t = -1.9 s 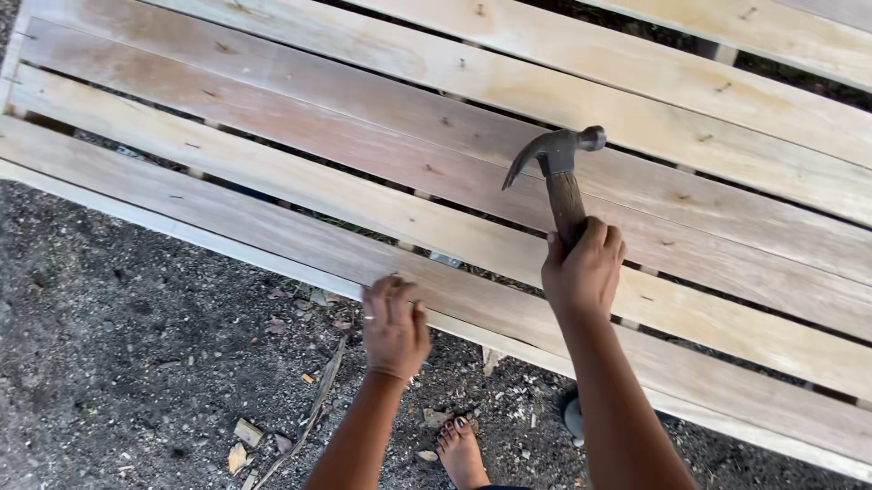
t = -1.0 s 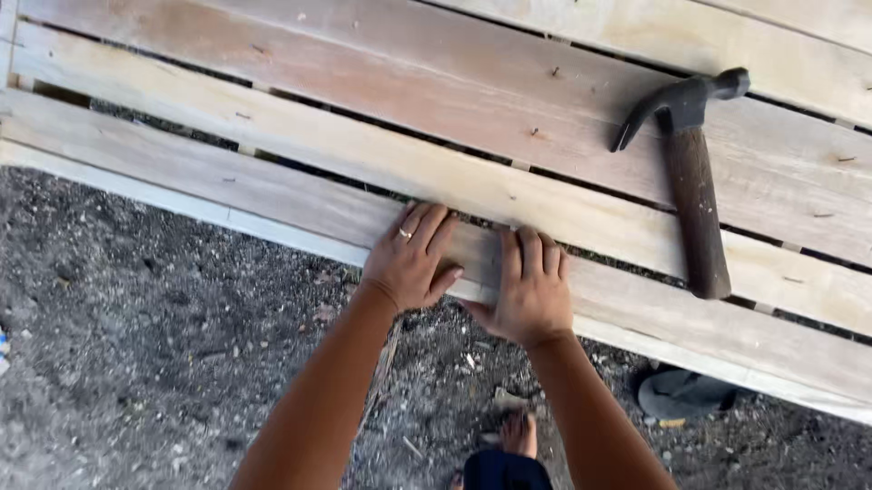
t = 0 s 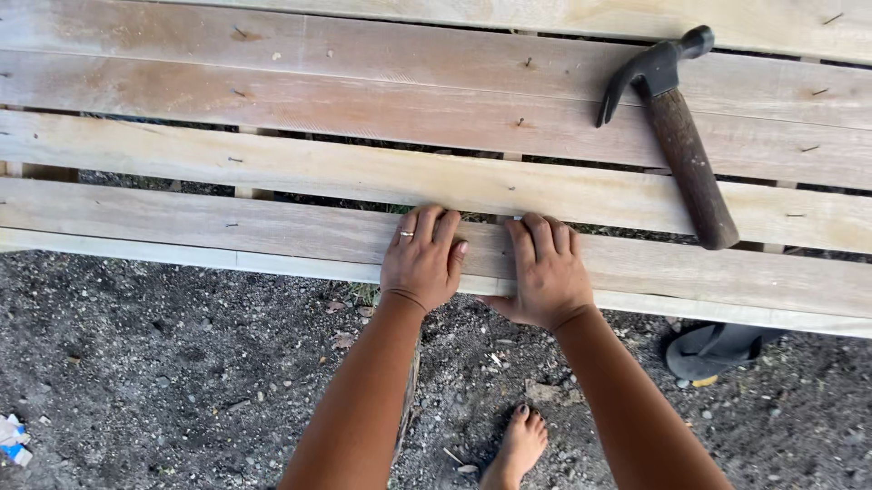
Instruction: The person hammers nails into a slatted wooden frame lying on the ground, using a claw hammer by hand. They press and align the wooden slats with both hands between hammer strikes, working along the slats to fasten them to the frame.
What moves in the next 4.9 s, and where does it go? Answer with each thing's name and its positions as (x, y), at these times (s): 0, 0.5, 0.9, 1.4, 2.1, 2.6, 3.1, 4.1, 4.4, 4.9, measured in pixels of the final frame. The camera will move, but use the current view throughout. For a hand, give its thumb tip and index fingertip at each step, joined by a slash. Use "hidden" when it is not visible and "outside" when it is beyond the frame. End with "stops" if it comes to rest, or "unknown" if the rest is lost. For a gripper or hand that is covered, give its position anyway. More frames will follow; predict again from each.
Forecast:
claw hammer: (676, 133) (673, 121) (580, 334) (610, 285) (557, 294) (564, 312) (497, 113) (446, 124) stops
greyish-beige wooden slat: (484, 252) (502, 255) (498, 252) (503, 246) (491, 244) (489, 247) (480, 251) (485, 260) (446, 253) (437, 253)
left hand: (460, 244)/(452, 213) (463, 247)/(454, 218) (465, 243)/(459, 214) (466, 236)/(461, 207) (461, 240)/(457, 206) (458, 245)/(454, 209) (456, 249)/(451, 216) (371, 284)/(351, 243) (244, 240)/(238, 211) (260, 228)/(246, 203)
right hand: (483, 299)/(508, 220) (641, 137)/(695, 131) (558, 352)/(568, 340) (582, 307)/(594, 300) (552, 306)/(569, 315) (541, 324)/(560, 336) (497, 168)/(522, 123) (312, 219)/(312, 184) (279, 235)/(285, 201) (297, 281)/(303, 201)

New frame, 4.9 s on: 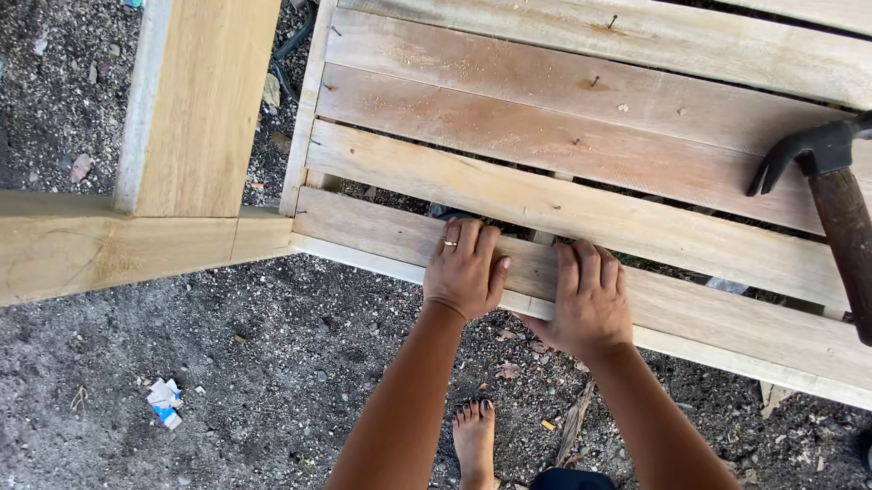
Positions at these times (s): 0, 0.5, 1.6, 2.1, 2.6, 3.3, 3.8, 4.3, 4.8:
claw hammer: (839, 211) (839, 211) (663, 356) (694, 343) (599, 330) (531, 176) (473, 164) (473, 164) (487, 165)
greyish-beige wooden slat: (722, 324) (758, 334) (821, 344) outside (820, 344) (752, 334) (687, 301) (689, 297) (679, 307)
left hand: (506, 259)/(493, 231) (500, 262)/(491, 244) (504, 250)/(493, 232) (512, 246)/(504, 223) (511, 250)/(505, 228) (491, 264)/(487, 230) (409, 230)/(405, 206) (409, 232)/(402, 214) (408, 246)/(402, 222)
right hand: (524, 315)/(564, 242) (524, 318)/(561, 249) (644, 406)/(627, 406) (643, 396)/(624, 386) (596, 366)/(595, 382) (532, 240)/(559, 218) (406, 269)/(417, 206) (436, 294)/(435, 217) (515, 228)/(550, 192)

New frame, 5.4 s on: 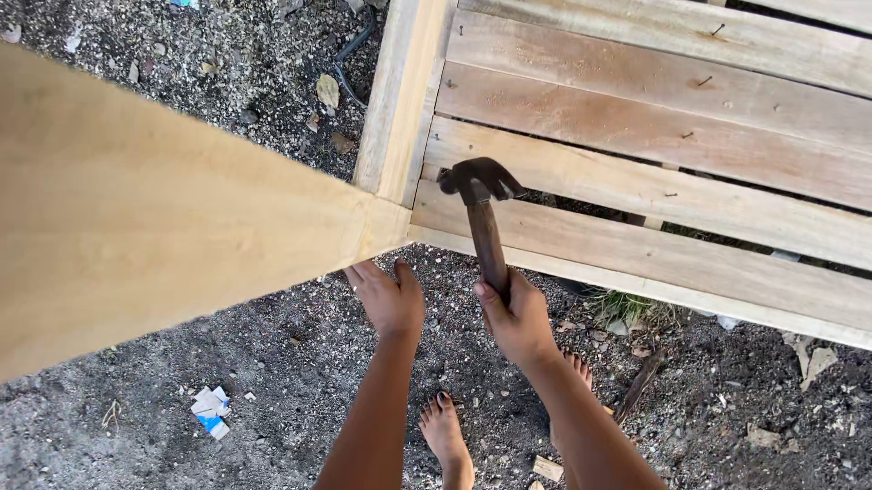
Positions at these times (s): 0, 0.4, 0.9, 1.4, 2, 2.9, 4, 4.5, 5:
claw hammer: (484, 229) (449, 245) (461, 239) (461, 236) (480, 215) (610, 175) stops
greyish-beige wooden slat: (777, 280) (777, 280) (777, 280) (777, 280) (777, 280) (831, 297) outside stops
left hand: (399, 262)/(357, 240) (388, 275)/(363, 256) (369, 278)/(347, 249) (364, 277)/(345, 251) (435, 300)/(439, 283) (478, 233)/(497, 192) (761, 403)/(794, 327) outside outside
right hand: (476, 281)/(483, 290) (459, 285)/(473, 293) (463, 282)/(476, 295) (460, 277)/(472, 286) (481, 248)/(501, 268) (512, 278)/(548, 193) outside outside outside

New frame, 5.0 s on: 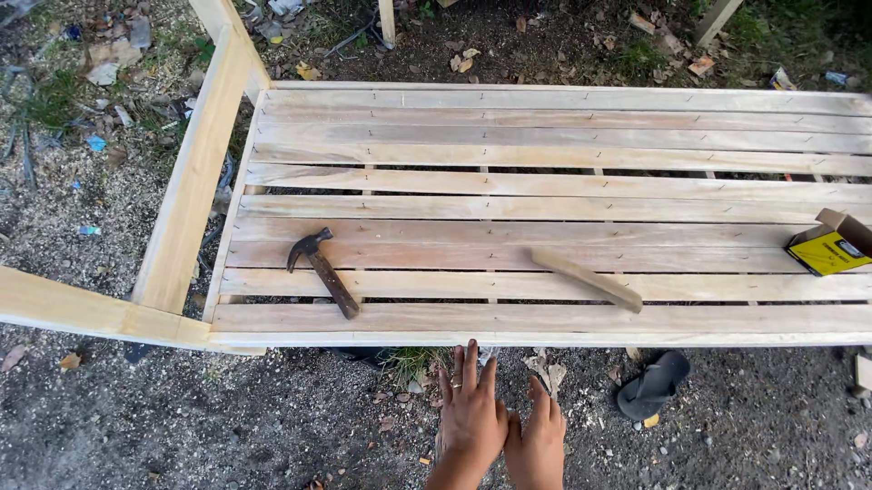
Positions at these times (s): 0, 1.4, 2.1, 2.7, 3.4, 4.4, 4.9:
short wooden block: (586, 279) (574, 273) (699, 234) stops
pale yellow wooden slat: (559, 286) (559, 286) (559, 286) (557, 332) (563, 330) (572, 328) (576, 324)
left hand: (496, 406)/(488, 359) (555, 337)/(545, 306) (580, 310)/(566, 283) (597, 301)/(574, 273) (592, 309)/(578, 280) (583, 317)/(564, 291) (590, 313)/(567, 289)
right hand: (514, 412)/(537, 373) (588, 324)/(615, 294) (654, 282)/(671, 253) (614, 302)/(625, 272) (616, 308)/(628, 277) (641, 312)/(655, 289) (614, 311)/(623, 288)

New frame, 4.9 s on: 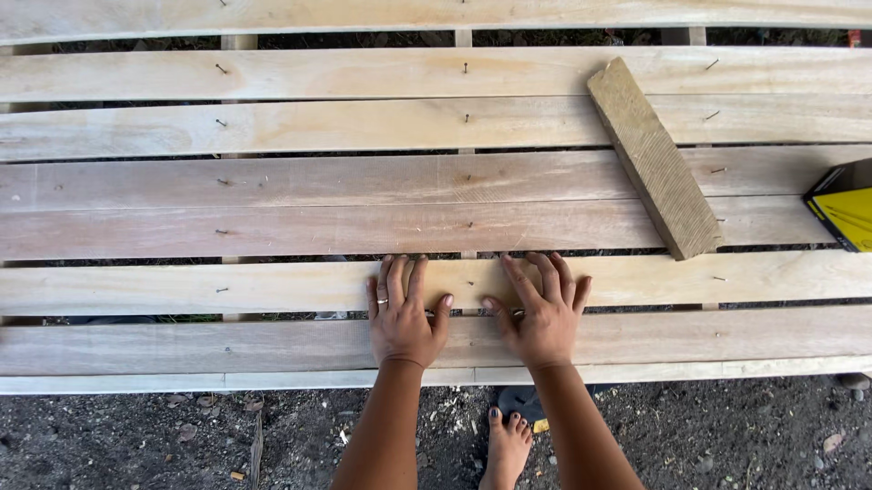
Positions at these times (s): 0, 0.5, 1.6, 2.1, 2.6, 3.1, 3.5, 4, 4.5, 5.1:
right hand: (482, 298)/(504, 257) (484, 301)/(505, 260) (508, 260)/(522, 224) (476, 242)/(485, 211) (475, 233)/(473, 228) (502, 238)/(498, 212) (520, 260)/(528, 222) (517, 268)/(520, 241) (482, 273)/(479, 261) (483, 273)/(482, 264)

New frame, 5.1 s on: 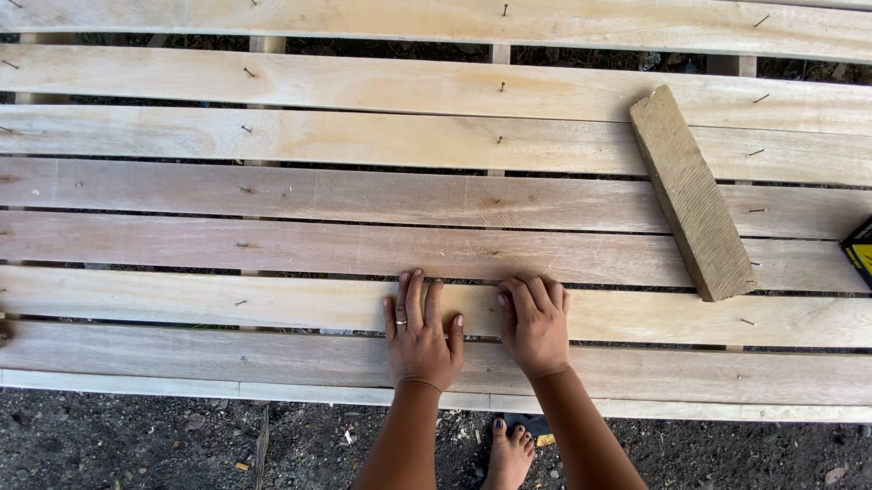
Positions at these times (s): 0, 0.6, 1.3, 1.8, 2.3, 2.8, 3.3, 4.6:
left hand: (459, 316)/(435, 280) (459, 316)/(437, 278) (455, 320)/(433, 282) (455, 333)/(433, 295) (432, 257)/(414, 230) (476, 176)/(470, 129) (477, 173)/(469, 134) (470, 199)/(456, 150)
right hand: (504, 295)/(504, 286) (499, 251)/(496, 248) (532, 220)/(533, 196) (494, 236)/(515, 189) (492, 239)/(516, 190) (492, 234)/(524, 184) (490, 231)/(525, 179) (531, 113)/(547, 112)

